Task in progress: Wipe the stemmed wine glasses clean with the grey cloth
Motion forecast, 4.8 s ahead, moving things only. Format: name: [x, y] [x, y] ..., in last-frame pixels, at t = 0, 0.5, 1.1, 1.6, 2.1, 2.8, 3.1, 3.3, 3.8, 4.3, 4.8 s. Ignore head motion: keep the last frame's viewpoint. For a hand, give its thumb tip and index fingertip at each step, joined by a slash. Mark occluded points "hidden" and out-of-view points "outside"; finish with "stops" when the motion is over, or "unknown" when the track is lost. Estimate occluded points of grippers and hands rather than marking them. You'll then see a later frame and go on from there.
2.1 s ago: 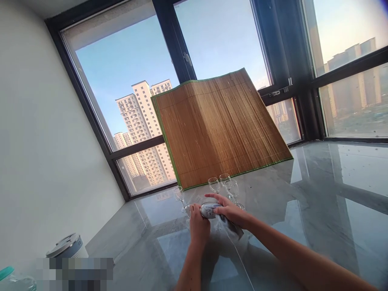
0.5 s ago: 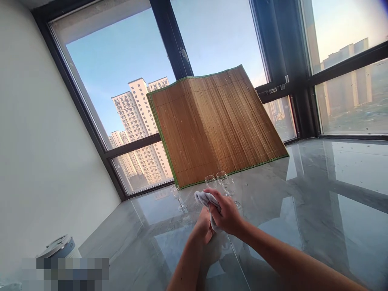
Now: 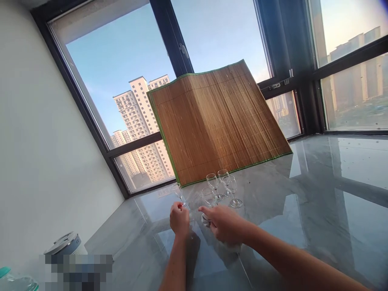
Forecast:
grey cloth: [207, 220] [231, 236] [231, 227] [211, 215] [215, 217] [204, 208] [206, 203] [212, 194] [210, 195] [209, 210] [210, 208]
clear stemmed wine glass: [179, 200] [180, 198] [181, 199] [182, 199] [184, 200] [194, 206] [198, 205] [201, 204] [194, 201] [195, 202] [197, 203]
left hand: [185, 209]/[185, 205] [190, 214]/[190, 210] [186, 208]/[181, 208] [188, 203]/[181, 200] [190, 204]/[185, 199] [199, 206]/[200, 200] [201, 212]/[203, 198] [201, 213]/[205, 199] [197, 209]/[196, 195] [198, 212]/[197, 196] [202, 212]/[203, 199]
right hand: [214, 224]/[201, 212] [222, 224]/[213, 217] [221, 213]/[210, 200] [221, 222]/[202, 203] [230, 231]/[207, 207] [209, 214]/[198, 196] [212, 204]/[204, 189] [218, 197]/[209, 183] [214, 198]/[207, 188] [209, 211]/[198, 192] [210, 213]/[200, 190]

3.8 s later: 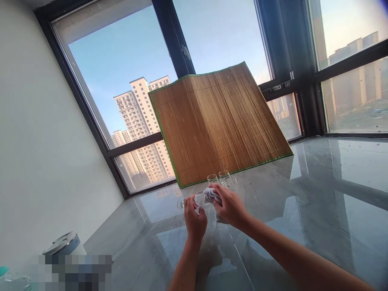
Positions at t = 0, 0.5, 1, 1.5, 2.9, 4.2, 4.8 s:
grey cloth: [212, 196] [210, 211] [212, 209] [211, 209] [245, 164] [249, 178] [250, 179]
clear stemmed wine glass: [195, 201] [196, 203] [199, 204] [199, 203] [193, 201] [188, 200] [187, 195]
left hand: [198, 210]/[198, 196] [199, 212]/[199, 197] [204, 213]/[204, 199] [206, 209]/[206, 199] [200, 205]/[194, 200] [192, 203]/[192, 204] [192, 203]/[188, 203]
right hand: [216, 199]/[209, 188] [210, 212]/[199, 192] [211, 213]/[201, 191] [207, 206]/[206, 188] [244, 167]/[253, 156] [251, 177]/[253, 170] [251, 178]/[252, 171]

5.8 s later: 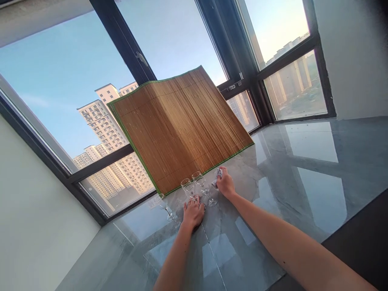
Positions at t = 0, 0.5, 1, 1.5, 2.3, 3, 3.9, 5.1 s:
grey cloth: [218, 177] [219, 177] [218, 181] [224, 185] stops
clear stemmed wine glass: [189, 192] [178, 217] [164, 218] stops
clear stemmed wine glass: [201, 185] [201, 185] [201, 185] [201, 185] [201, 186] [196, 191] [188, 196] [172, 206]
left hand: [203, 204]/[203, 198] [189, 230]/[191, 217] [174, 235]/[176, 219] [173, 235]/[176, 220] [177, 234]/[176, 221] [177, 234]/[177, 221] [177, 235]/[177, 221] [176, 237]/[177, 221]
right hand: [220, 176]/[220, 169] [220, 176]/[220, 170] [219, 180]/[217, 174] [210, 166]/[208, 165] [208, 175]/[199, 179] [202, 179]/[191, 184] [194, 184]/[186, 189] [204, 186]/[201, 176]

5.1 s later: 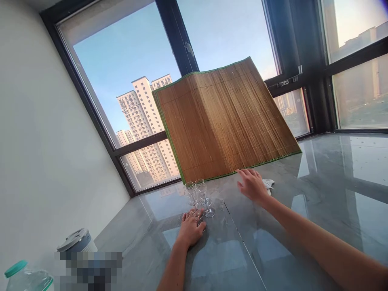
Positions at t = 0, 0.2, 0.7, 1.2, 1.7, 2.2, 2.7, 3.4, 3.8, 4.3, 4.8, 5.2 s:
grey cloth: [267, 185] [255, 183] [245, 186] [241, 190] [243, 194] [240, 193] stops
left hand: [203, 223]/[203, 210] [202, 223]/[202, 210] [200, 220]/[202, 213] [199, 220]/[203, 213] [199, 220]/[200, 213] [154, 240]/[150, 235] [109, 277]/[98, 275] [109, 281]/[99, 269] [108, 282]/[101, 267] [109, 281]/[103, 266] [110, 281]/[101, 277] [112, 283]/[103, 280]
right hand: [238, 182]/[235, 172] [252, 191]/[253, 180] [251, 192]/[243, 189] [238, 192]/[236, 183] [253, 207]/[239, 197] [249, 199]/[237, 195] stops

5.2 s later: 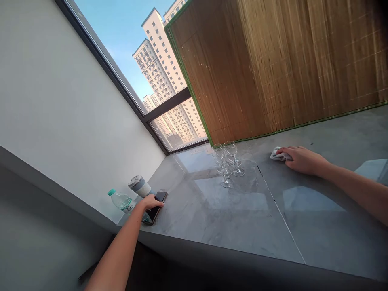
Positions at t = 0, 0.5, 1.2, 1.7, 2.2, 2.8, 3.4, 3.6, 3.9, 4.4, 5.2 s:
grey cloth: [279, 154] [278, 154] [276, 153] [276, 152] [276, 150] [283, 147] [283, 141] [282, 141] [272, 152] [274, 156] [277, 159]
clear stemmed wine glass: [225, 169] [225, 169] [224, 168] [223, 168] [259, 159] [255, 151] [267, 156] [264, 155] [262, 156] [262, 158] [263, 160]
left hand: [164, 205]/[158, 203] [165, 201]/[159, 195] [229, 174]/[215, 165] [224, 180]/[215, 170] [263, 166]/[263, 164] [262, 159]/[257, 151] [267, 163]/[267, 153] [264, 163]/[263, 154] [261, 164]/[264, 158] [260, 165]/[261, 155] [260, 166]/[260, 154]
right hand: [288, 160]/[276, 155] [285, 160]/[277, 155] [282, 162]/[273, 155] [281, 160]/[273, 156] [275, 150]/[277, 134] [279, 141]/[281, 133] [285, 141]/[283, 129] [283, 144]/[279, 132] [276, 146]/[267, 139] [277, 163]/[263, 138] [287, 162]/[262, 145]

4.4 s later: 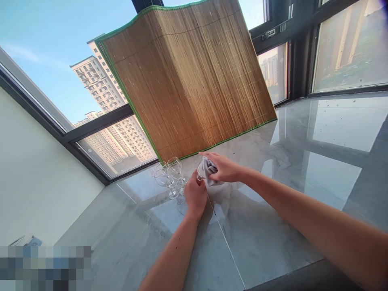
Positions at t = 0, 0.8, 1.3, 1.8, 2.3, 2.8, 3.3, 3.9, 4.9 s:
right hand: [212, 176]/[198, 154] [218, 175]/[199, 161] [218, 175]/[199, 161] [217, 176]/[199, 162] [217, 178]/[199, 164] [216, 174]/[199, 161] [214, 164]/[206, 150] [212, 168]/[209, 157] [200, 180]/[199, 176]

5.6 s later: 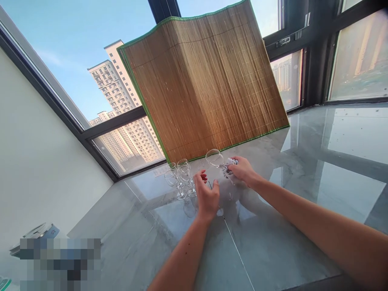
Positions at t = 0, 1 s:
clear stemmed wine glass: [217, 162] [220, 171]

